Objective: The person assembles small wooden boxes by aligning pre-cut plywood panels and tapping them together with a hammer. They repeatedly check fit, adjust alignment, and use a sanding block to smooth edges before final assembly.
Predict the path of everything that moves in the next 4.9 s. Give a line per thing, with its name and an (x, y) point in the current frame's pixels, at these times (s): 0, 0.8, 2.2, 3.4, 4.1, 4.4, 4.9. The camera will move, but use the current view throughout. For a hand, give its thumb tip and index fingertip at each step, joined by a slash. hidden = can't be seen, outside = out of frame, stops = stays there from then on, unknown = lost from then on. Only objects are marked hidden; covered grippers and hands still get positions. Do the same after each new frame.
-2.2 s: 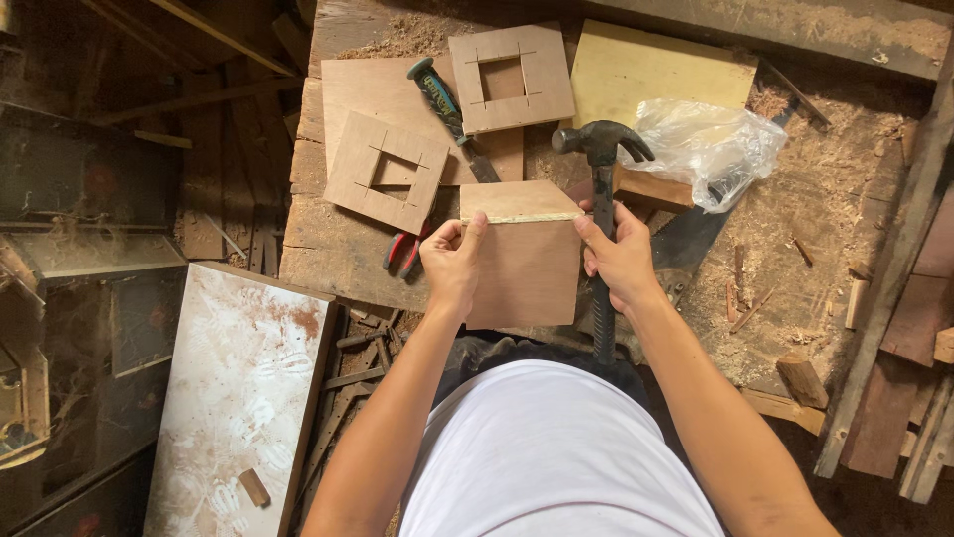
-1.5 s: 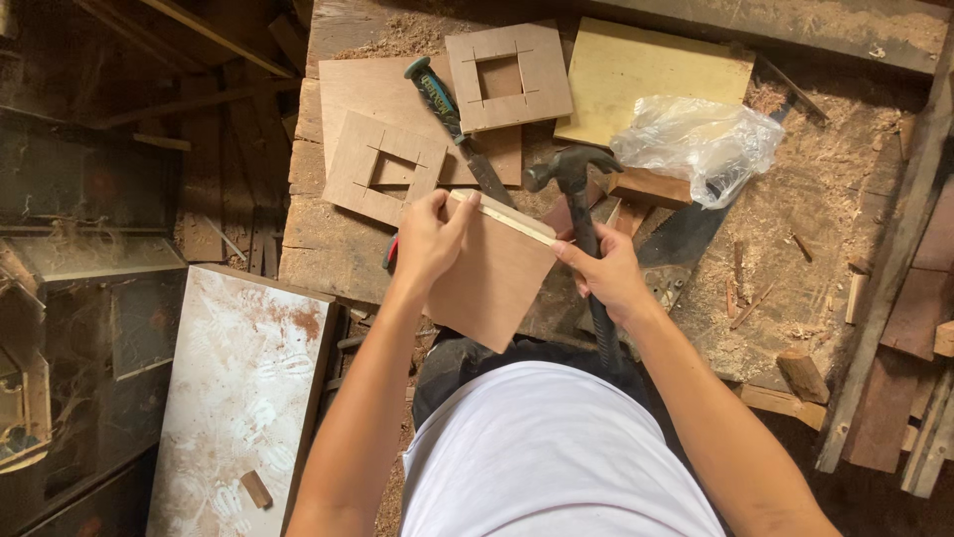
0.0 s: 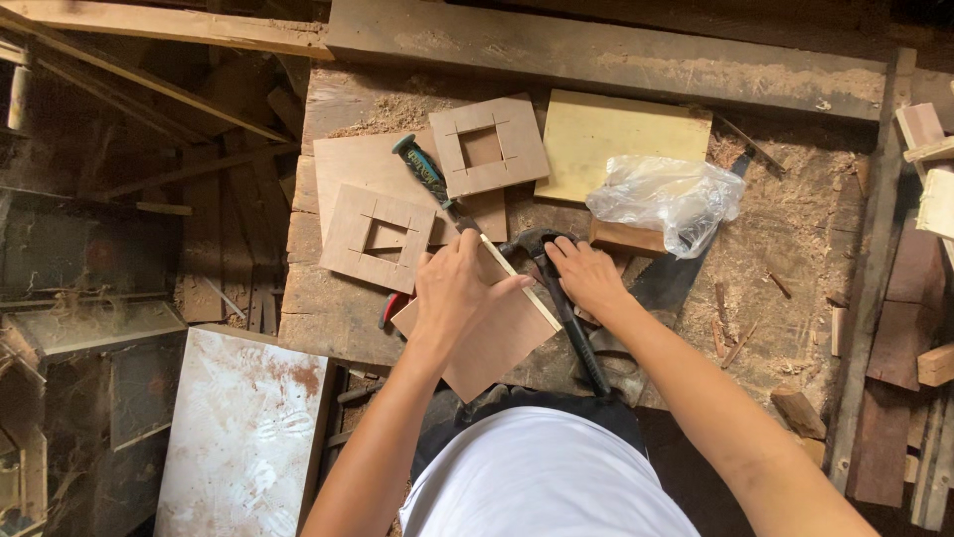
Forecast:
square plywood panel: (477, 328) (453, 327) (440, 303) stops
square plywood panel: (517, 279) (497, 280) (514, 302) (517, 288) stops
reddish-brown sanding block: hidden (569, 260) (514, 251) (523, 283) (520, 230) (522, 269) (520, 248)
left hand: (529, 285)/(475, 255) (485, 272)/(472, 262) (521, 355)/(479, 240) (527, 342)/(478, 231) (531, 347)/(483, 235) (535, 348)/(477, 237) (530, 341)/(479, 231)
right hand: (562, 281)/(551, 245) (566, 270)/(573, 251) (512, 257)/(521, 247) (517, 283)/(529, 285) (514, 233)/(528, 240) (509, 270)/(523, 274) (511, 251)/(527, 259)

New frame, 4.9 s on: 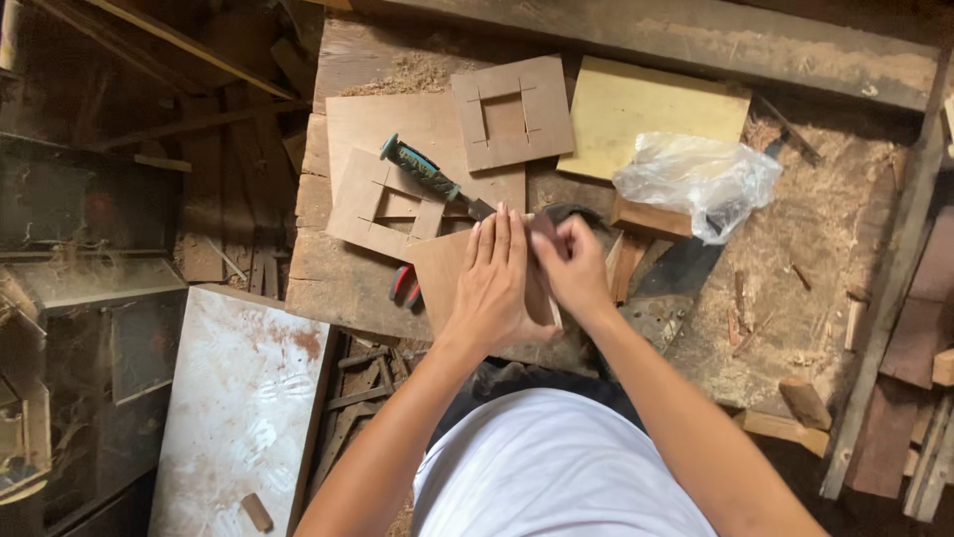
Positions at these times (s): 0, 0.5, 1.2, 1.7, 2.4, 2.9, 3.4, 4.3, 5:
square plywood panel: (465, 280) (465, 280) (465, 275) (436, 279) (448, 298) (457, 290) (468, 296) stops
square plywood panel: (543, 283) (542, 276) (542, 274) (514, 278) (537, 245) (517, 219) (525, 226) (548, 302) (546, 290)
reddish-brown sanding block: (546, 234) (555, 237) (561, 196) (571, 280) (651, 265) (631, 267) (626, 260) (566, 271) (595, 266)
left hand: (549, 332)/(508, 215) (552, 333)/(504, 215) (551, 333)/(510, 218) (512, 344)/(481, 228) (498, 256)/(470, 202) (426, 219)/(475, 233) (494, 266)/(458, 214) (543, 354)/(537, 236) (552, 361)/(542, 232)
right hand: (536, 238)/(552, 246) (528, 237)/(542, 245) (536, 211)/(550, 216) (570, 262)/(561, 257) (651, 236)/(633, 232) (629, 234)/(614, 224) (623, 235)/(615, 230) (534, 258)/(545, 259) (592, 264)/(617, 236)

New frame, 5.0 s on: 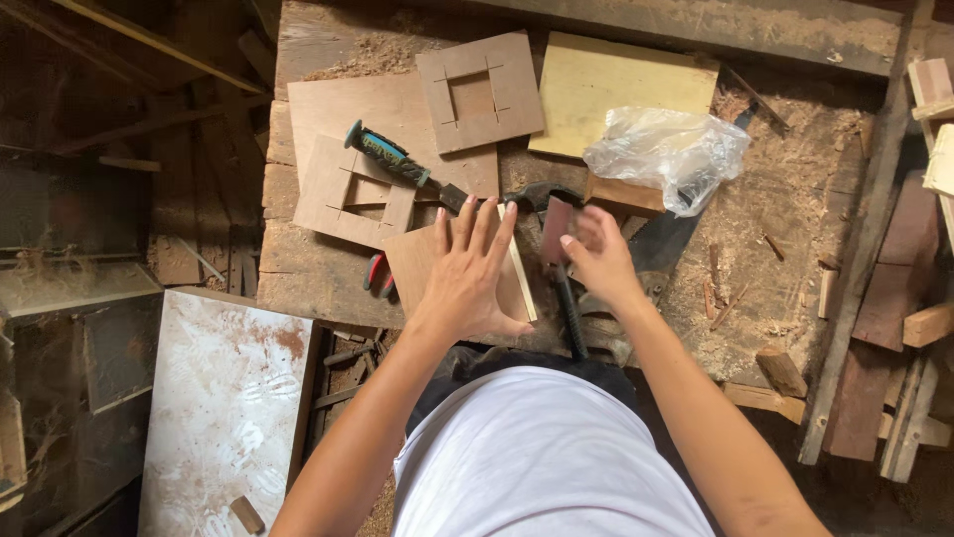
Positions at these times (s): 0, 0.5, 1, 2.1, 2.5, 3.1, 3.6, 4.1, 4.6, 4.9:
square plywood panel: (443, 274) (445, 273) (435, 292) (470, 284) (480, 252) (469, 246) (472, 228) (464, 208) (494, 224) (499, 220)
square plywood panel: (517, 264) (522, 266) (534, 257) (572, 276) (566, 256) (549, 267) (549, 258) (532, 265) (559, 267) (561, 269)
left hand: (529, 335)/(508, 204) (529, 331)/(519, 209) (473, 267)/(451, 177) (438, 238)/(472, 244) (473, 259)/(468, 236) (466, 254)/(479, 233) (459, 238)/(469, 227) (481, 236)/(486, 210) (477, 264)/(515, 223) (483, 240)/(520, 208)
right hand: (565, 236)/(589, 206) (519, 242)/(515, 194) (535, 298)/(509, 200) (584, 295)/(529, 238) (566, 306)/(539, 219) (548, 315)/(537, 228) (541, 295)/(545, 213) (553, 223)/(556, 196) (592, 172)/(581, 218) (590, 170)/(578, 211)

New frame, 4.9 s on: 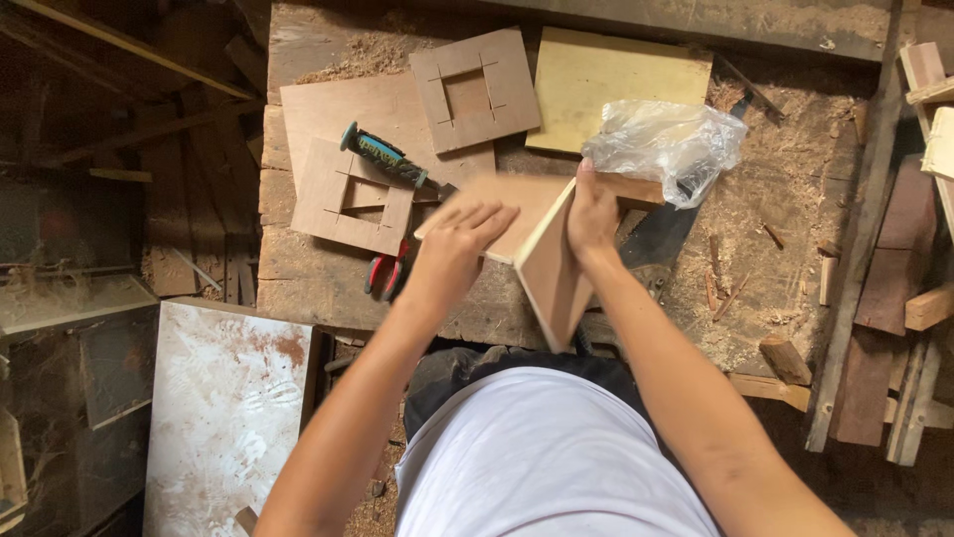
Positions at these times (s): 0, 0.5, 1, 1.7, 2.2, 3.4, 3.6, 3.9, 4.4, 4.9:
black claw hammer: (569, 274) (569, 274) (569, 274) (569, 274) (569, 274) (569, 274) (569, 274) (569, 274) (566, 262) (601, 258)
square plywood panel: (495, 218) (496, 215) (501, 201) (496, 214) (505, 196) (473, 240) (487, 243) (519, 274) (476, 276) (467, 282)
square plywood panel: (559, 265) (561, 262) (560, 258) (559, 259) (551, 254) (535, 242) (530, 195) (523, 216) (496, 196) (486, 205)
left hand: (480, 238)/(516, 204) (475, 239)/(502, 207) (481, 220)/(494, 188) (471, 223)/(489, 200) (471, 256)/(466, 188) (452, 216)/(437, 210) (472, 231)/(452, 210) (536, 282)/(511, 272) (480, 293)/(491, 283) (470, 297)/(481, 293)
right hand: (586, 165)/(574, 207) (586, 168)/(583, 207) (584, 153)/(575, 197) (583, 149)/(580, 183) (600, 167)/(582, 206) (531, 222)/(533, 181) (542, 241)/(545, 207) (590, 266)/(570, 240) (552, 286)/(577, 266) (589, 274)/(598, 277)

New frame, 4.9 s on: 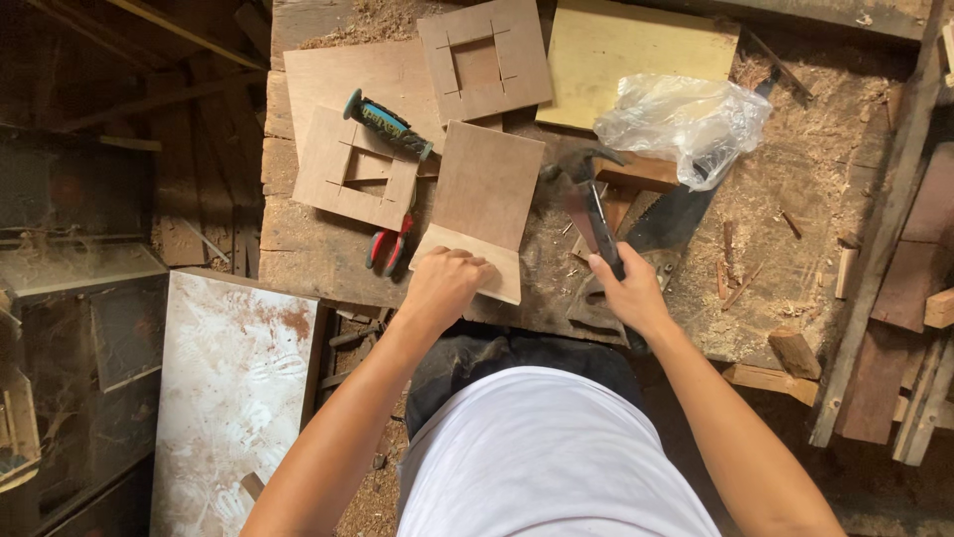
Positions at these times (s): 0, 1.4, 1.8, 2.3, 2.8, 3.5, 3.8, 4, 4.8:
black claw hammer: (604, 242) (578, 275) (563, 277) (548, 282) (544, 288) (535, 277) (535, 267) (539, 256) (514, 254)
square plywood panel: (467, 264) (484, 289) (468, 292) (454, 287) (455, 291) (451, 289) (449, 282) (430, 264) (426, 251)
square plywood panel: (487, 185) (522, 216) (507, 229) (507, 232) (502, 234) (494, 229) stops
left hand: (469, 279)/(481, 276) (479, 284)/(475, 292) (454, 292)/(459, 299) (459, 287)/(451, 290) (453, 293)/(447, 294) (449, 290)/(443, 295) (453, 279)/(449, 279) (428, 219)/(428, 219) (428, 272)/(433, 260)
right hand: (592, 259)/(602, 262) (583, 291)/(583, 270) (571, 288)/(568, 270) (553, 293)/(552, 273) (536, 292)/(532, 268) (534, 294)/(536, 273) (533, 272)/(540, 257) (535, 266)/(543, 254) (516, 267)/(527, 254)

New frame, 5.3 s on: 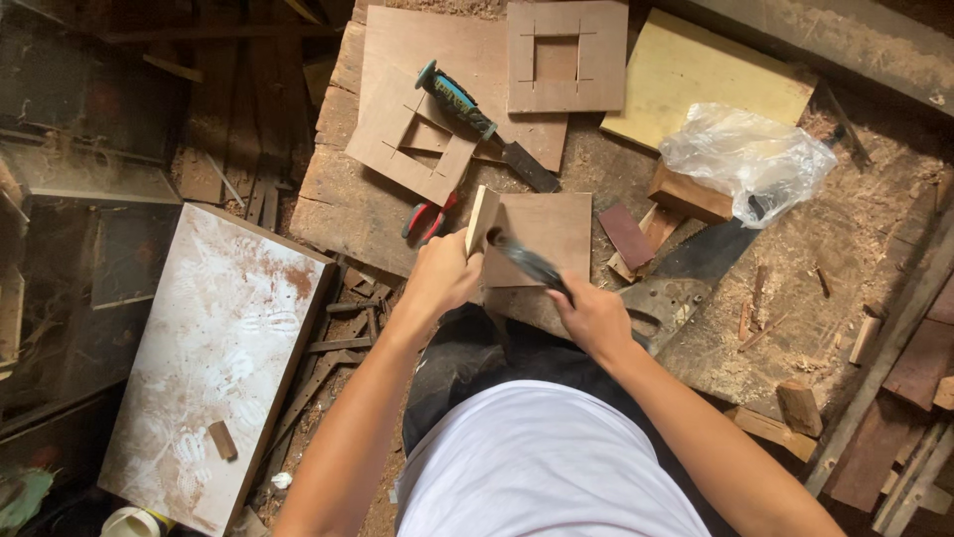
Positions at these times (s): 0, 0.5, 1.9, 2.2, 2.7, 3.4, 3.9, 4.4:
black claw hammer: (549, 277) (558, 266) (600, 255) (584, 238) (584, 238) (584, 238) (584, 238) (607, 261)
square plywood panel: (480, 233) (450, 203) (539, 137) stops
square plywood panel: (538, 239) (538, 239) (530, 240) (494, 211) (493, 210) (487, 217) (494, 228) (503, 232)
left hand: (478, 249)/(476, 245) (447, 206)/(448, 208) (498, 242)/(487, 242) (491, 232)/(485, 227) (495, 239)/(483, 230) (483, 246)/(479, 230) (486, 259)/(485, 226) (482, 235)/(483, 219)
right hand: (545, 285)/(556, 269) (557, 275)/(563, 266) (588, 262)/(610, 231) (563, 234)/(576, 216) (500, 244)/(503, 229) (488, 245)/(498, 234) (594, 218)/(608, 212) (596, 236)/(609, 241)

